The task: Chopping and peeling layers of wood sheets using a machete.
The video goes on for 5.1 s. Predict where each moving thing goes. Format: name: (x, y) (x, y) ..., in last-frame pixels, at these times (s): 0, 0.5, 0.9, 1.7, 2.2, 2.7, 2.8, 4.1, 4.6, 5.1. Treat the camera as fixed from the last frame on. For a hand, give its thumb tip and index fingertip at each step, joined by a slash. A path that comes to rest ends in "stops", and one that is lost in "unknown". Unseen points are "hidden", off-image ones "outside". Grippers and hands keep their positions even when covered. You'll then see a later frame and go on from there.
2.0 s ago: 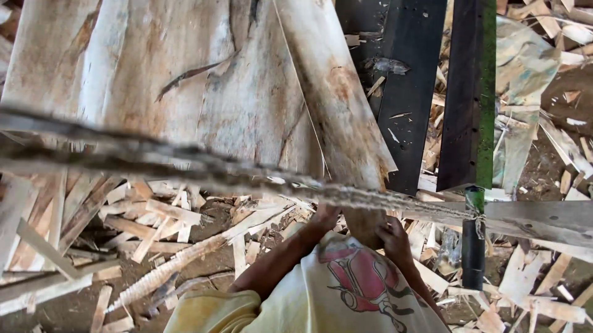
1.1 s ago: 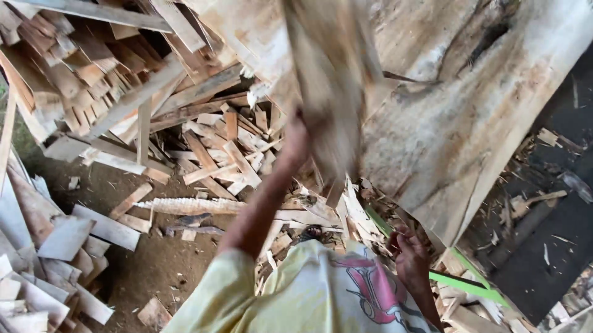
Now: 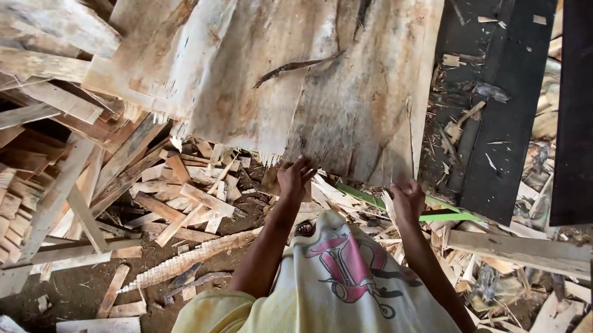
veneer sheet with a dark-edged oval hole: (347, 83) (347, 83) (347, 83) (370, 108) (367, 105) (383, 120) (386, 118) (328, 129) (278, 139) (284, 122)
forked veneer sheet with an orange knot: (398, 93) (386, 104) (463, 100) (486, 143) (469, 152) (475, 142) (478, 150) (438, 161) (428, 159) (422, 155)
left hand: (301, 157)/(300, 160) (358, 163)/(359, 158) (489, 196)/(479, 190) (374, 195)/(374, 159) (344, 162)/(326, 137) (310, 143)/(301, 141) (312, 138)/(312, 134) (278, 202)/(281, 199) (253, 206)/(255, 200) (245, 176)/(245, 167)
right hand: (395, 184)/(412, 181) (389, 201)/(399, 176) (393, 201)/(399, 188) (519, 242)/(500, 225) (478, 241)/(460, 226) (450, 236)/(448, 232) (451, 241)/(448, 236) (373, 135)/(380, 116) (378, 146)/(383, 124) (348, 198)/(340, 171)

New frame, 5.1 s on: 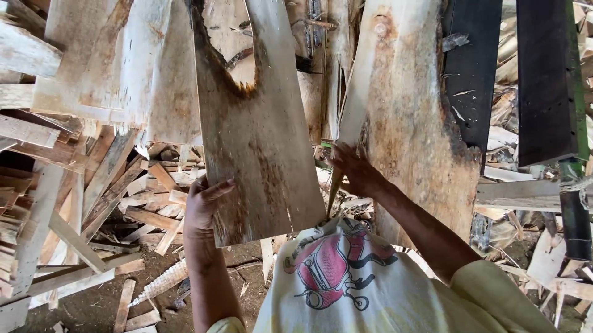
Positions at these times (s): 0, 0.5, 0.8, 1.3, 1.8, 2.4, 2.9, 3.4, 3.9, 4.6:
veneer sheet with a dark-edged oval hole: (258, 120) (221, 115) (210, 103) (215, 108) (231, 99) (231, 99) (231, 99) (195, 73) (154, 92) (422, 99)
forked veneer sheet with an orange knot: (408, 125) (404, 122) (409, 122) (414, 122) (419, 126) (421, 103) (354, 18) (326, 15) stops
left hand: (230, 183)/(228, 174) (199, 180)/(198, 170) (182, 161)/(184, 156) (193, 167)/(185, 154) (359, 176)/(357, 169) (389, 155)/(382, 159) (257, 65)/(229, 55) (213, 164)/(216, 160) (235, 183)/(232, 175) (338, 180)/(345, 178)
right hand: (342, 183)/(328, 157) (334, 184)/(333, 170) (339, 186)/(339, 174) (396, 173)/(407, 151) (461, 195)/(502, 193) (435, 201)/(442, 200) (410, 61)/(425, 42) (294, 149)/(296, 134) (282, 153)/(274, 135) (431, 185)/(427, 179)

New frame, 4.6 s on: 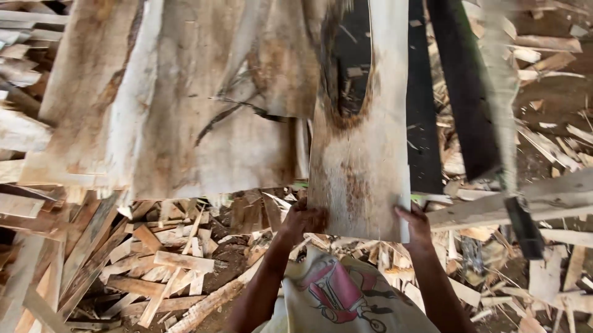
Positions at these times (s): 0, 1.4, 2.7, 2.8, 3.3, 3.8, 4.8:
veneer sheet with a dark-edged oval hole: (359, 134) (485, 119) (448, 95) (452, 96) (442, 82) (451, 74) (472, 107)
long green-backed cutting blade with black handle: (465, 93) (497, 91) (482, 92) (487, 90) (492, 87) (476, 86) (560, 79)
left hand: (315, 211)/(322, 209) (383, 214)/(380, 211) (375, 181)/(369, 171) (361, 169)/(371, 172) (376, 151)/(371, 145) (374, 154)/(370, 152) (356, 200)/(357, 196)
right hand: (401, 207)/(398, 202) (529, 214)/(530, 200) (483, 215)/(489, 207) (486, 213)/(492, 203) (492, 213)/(500, 203) (460, 222)/(465, 216) (454, 191)/(457, 173)

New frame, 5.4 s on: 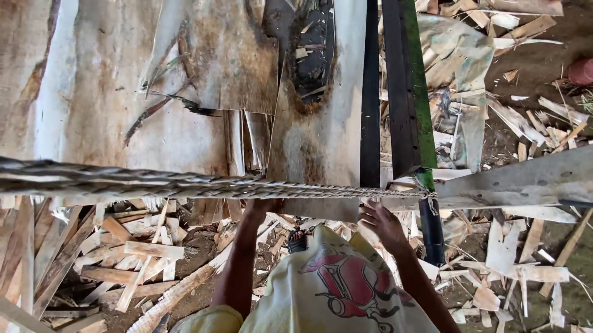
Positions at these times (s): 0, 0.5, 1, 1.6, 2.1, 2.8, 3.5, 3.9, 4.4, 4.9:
veneer sheet with a dark-edged oval hole: (320, 120) (340, 123) (328, 127) (321, 149) (336, 151) (335, 141) (337, 132) (340, 103) (338, 97) (324, 110)
long green-backed cutting blade with black handle: (408, 88) (408, 88) (408, 88) (408, 88) (408, 88) (395, 91) (390, 87) (391, 91) (391, 95) (415, 87)
left hand: (260, 186)/(272, 186) (300, 200)/(304, 178) (274, 181)/(295, 185) (288, 211)/(286, 202) (297, 209)/(288, 188) (304, 205)/(296, 192) (308, 187)/(295, 167) (317, 142)/(303, 121) (315, 134)/(302, 113) (299, 166)/(284, 145)
right hand: (381, 205)/(367, 203) (354, 196)/(362, 171) (276, 215)/(284, 195) (350, 174)/(366, 159) (433, 204)/(420, 199) (416, 224)/(421, 214) (403, 223)/(413, 217) (397, 222)/(407, 220) (394, 221)/(409, 209) (416, 221)/(427, 224)

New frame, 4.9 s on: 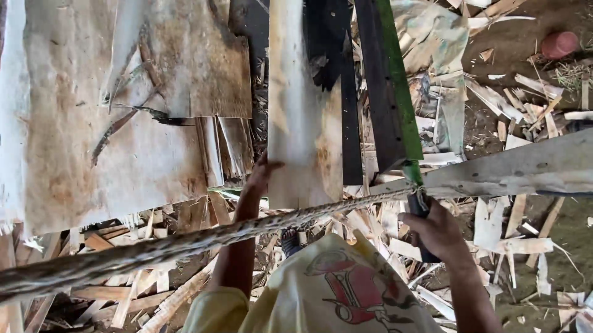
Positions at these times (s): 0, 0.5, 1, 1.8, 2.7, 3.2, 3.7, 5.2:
veneer sheet with a dark-edged oval hole: (304, 106) (298, 119) (296, 113) (267, 123) (225, 157) (261, 138) (255, 133) (209, 98)
long green-backed cutting blade with black handle: (387, 85) (378, 85) (387, 88) (368, 90) stops
left hand: (283, 165)/(267, 145) (280, 180)/(269, 154) (276, 174)/(263, 149) (249, 179)/(236, 159) (182, 229)/(181, 220) (262, 157)/(233, 139) (236, 172)/(233, 168) (192, 112)/(187, 110)
right hand: (400, 217)/(411, 219) (392, 217)/(407, 214) (401, 214)/(425, 202) (327, 188)/(335, 174) (274, 167)/(285, 156) (272, 189)/(274, 180) (297, 115)/(327, 100) (251, 217)/(246, 189)

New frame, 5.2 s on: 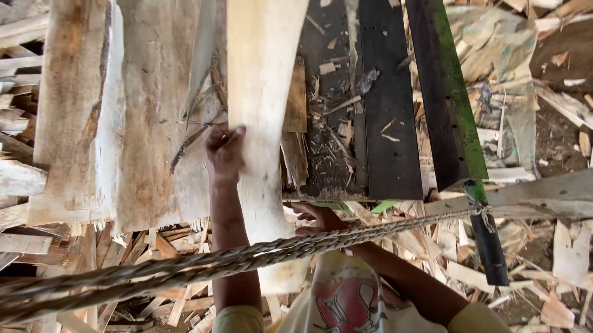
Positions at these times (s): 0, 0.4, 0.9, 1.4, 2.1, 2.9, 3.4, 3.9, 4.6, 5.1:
veneer sheet with a dark-edged oval hole: (258, 116) (291, 136) (333, 160) (337, 158) (320, 169) (250, 195) (13, 266) outside stops
forked veneer sheet with an orange knot: (211, 60) (211, 60) (211, 60) (211, 60) (211, 60) (211, 60) (211, 60) (211, 60) (211, 60) (226, 83)
left hand: (243, 130)/(238, 128) (250, 48)/(242, 50) (299, 181)/(304, 164) (306, 197)/(312, 186) (315, 209)/(307, 197) (276, 235)/(261, 220) (89, 270)/(72, 263) (117, 254)/(107, 249) (253, 151)/(266, 152) (264, 127)/(267, 128)
right hand: (296, 233)/(290, 205) (351, 188)/(353, 182) (369, 181)/(391, 169) (381, 234)/(384, 220) (373, 240)/(373, 227) (346, 235)/(345, 219) (174, 221)/(175, 197) (102, 240)/(82, 227) (284, 220)/(286, 213) (334, 227)/(334, 218)

